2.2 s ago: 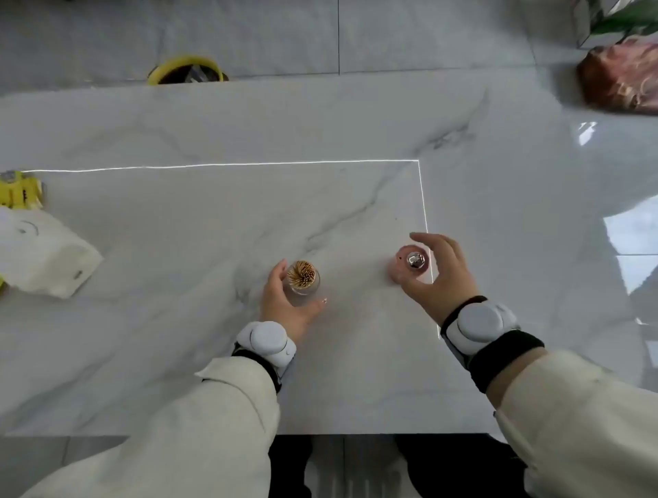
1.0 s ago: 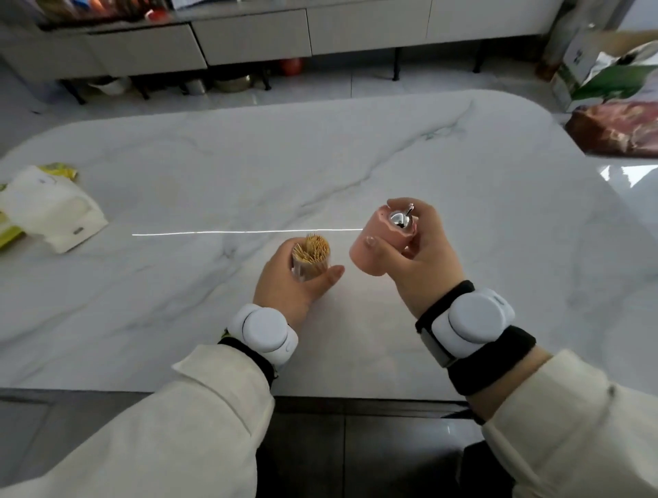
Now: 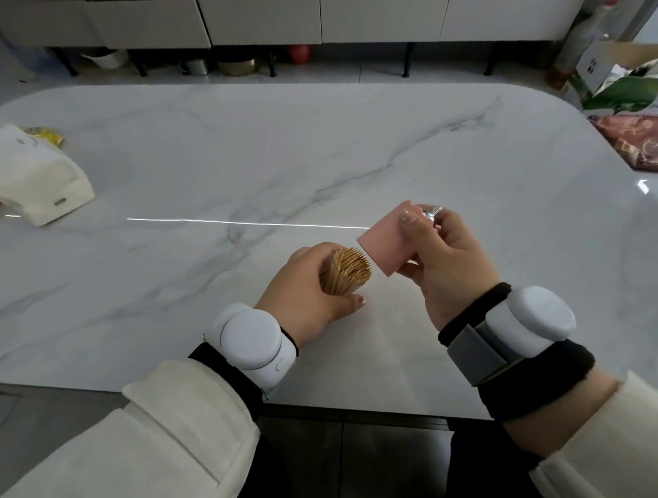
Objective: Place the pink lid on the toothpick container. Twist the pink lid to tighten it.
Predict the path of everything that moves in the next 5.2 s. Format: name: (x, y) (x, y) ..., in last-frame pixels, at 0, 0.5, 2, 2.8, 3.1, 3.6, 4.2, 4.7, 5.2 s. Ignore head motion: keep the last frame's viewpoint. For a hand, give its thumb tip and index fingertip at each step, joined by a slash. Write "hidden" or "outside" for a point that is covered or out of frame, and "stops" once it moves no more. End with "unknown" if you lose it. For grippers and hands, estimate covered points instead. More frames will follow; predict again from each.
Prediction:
transparent toothpick container: (344, 272) (343, 276) (338, 282) (330, 276) (327, 274) (328, 276) (328, 253) (317, 256) (317, 258)
pink lid with silver knob: (396, 237) (378, 244) (366, 261) (361, 260) (361, 259) (362, 262) (367, 248) (353, 248) (355, 251)
left hand: (368, 295)/(356, 255) (370, 297)/(357, 265) (366, 302)/(356, 257) (363, 297)/(354, 251) (360, 297)/(351, 249) (360, 299)/(354, 247) (329, 230)/(340, 239) (319, 227)/(336, 238) (323, 226)/(336, 239)
right hand: (401, 215)/(403, 212) (381, 228)/(389, 212) (365, 252)/(380, 225) (357, 265)/(377, 214) (369, 264)/(381, 210) (361, 246)/(384, 221) (369, 236)/(381, 225) (359, 258)/(367, 220) (358, 240)/(377, 232)

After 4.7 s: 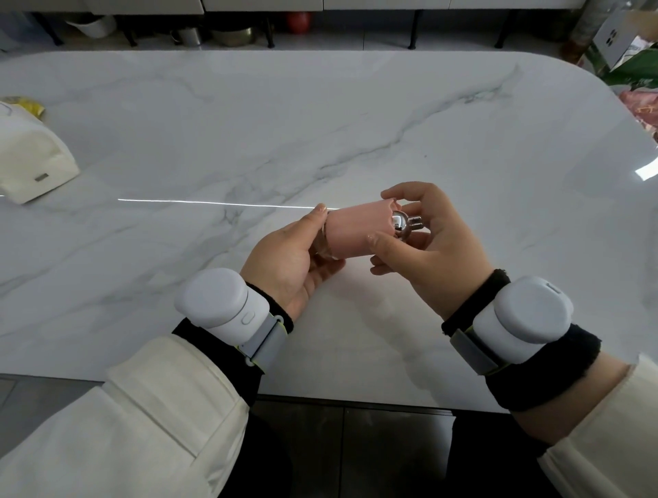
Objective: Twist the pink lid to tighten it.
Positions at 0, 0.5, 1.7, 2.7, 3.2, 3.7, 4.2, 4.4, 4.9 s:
pink lid with silver knob: (363, 229) (365, 232) (365, 244) stops
left hand: (325, 205)/(342, 218) (328, 205)/(343, 219) (330, 209)/(345, 232) (331, 205)/(344, 235) (325, 205)/(339, 231) (329, 203)/(350, 234) stops
right hand: (370, 240)/(379, 197) (369, 220)/(389, 211) (365, 218)/(381, 222) (371, 214)/(387, 210) (349, 257)/(364, 201) (351, 239)/(370, 212) (362, 218)/(373, 220) (341, 255)/(361, 197) (352, 238)/(365, 221)

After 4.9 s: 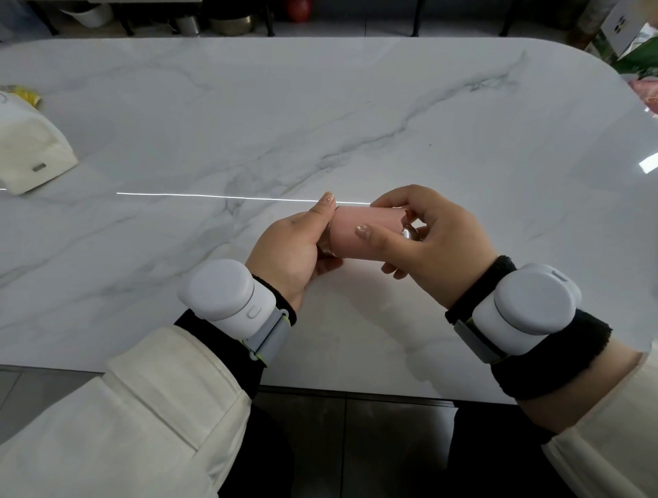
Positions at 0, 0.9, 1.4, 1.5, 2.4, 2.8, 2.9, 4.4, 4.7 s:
pink lid with silver knob: (369, 233) (366, 232) (370, 237) (371, 239) (366, 234) (369, 240) (368, 240) (356, 232) (357, 233)
left hand: (335, 192)/(357, 225) (332, 191)/(356, 221) (338, 194)/(359, 224) (339, 194)/(360, 226) (333, 193)/(355, 220) (336, 195)/(358, 221) (335, 194)/(357, 221) (324, 191)/(342, 220) (324, 189)/(343, 226)
right hand: (357, 227)/(370, 210) (349, 245)/(370, 187) (360, 219)/(378, 212) (364, 216)/(380, 216) (353, 240)/(372, 214) (364, 217)/(377, 226) (363, 216)/(374, 221) (346, 246)/(365, 199) (347, 246)/(357, 202)

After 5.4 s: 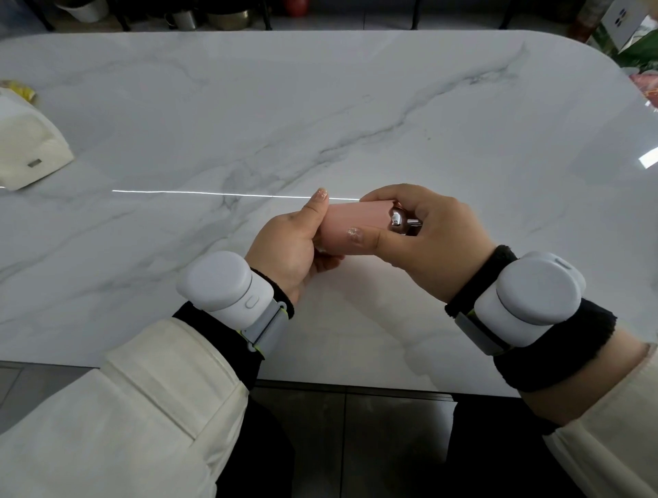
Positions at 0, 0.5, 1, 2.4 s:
pink lid with silver knob: (359, 227) (364, 216) (382, 210) (377, 212)
left hand: (323, 187)/(348, 220) (330, 192)/(352, 199) (362, 223)/(380, 180) (366, 190)/(366, 165)
right hand: (349, 231)/(358, 202) (357, 227)/(375, 182) (361, 231)/(395, 176) (365, 225)/(378, 155)

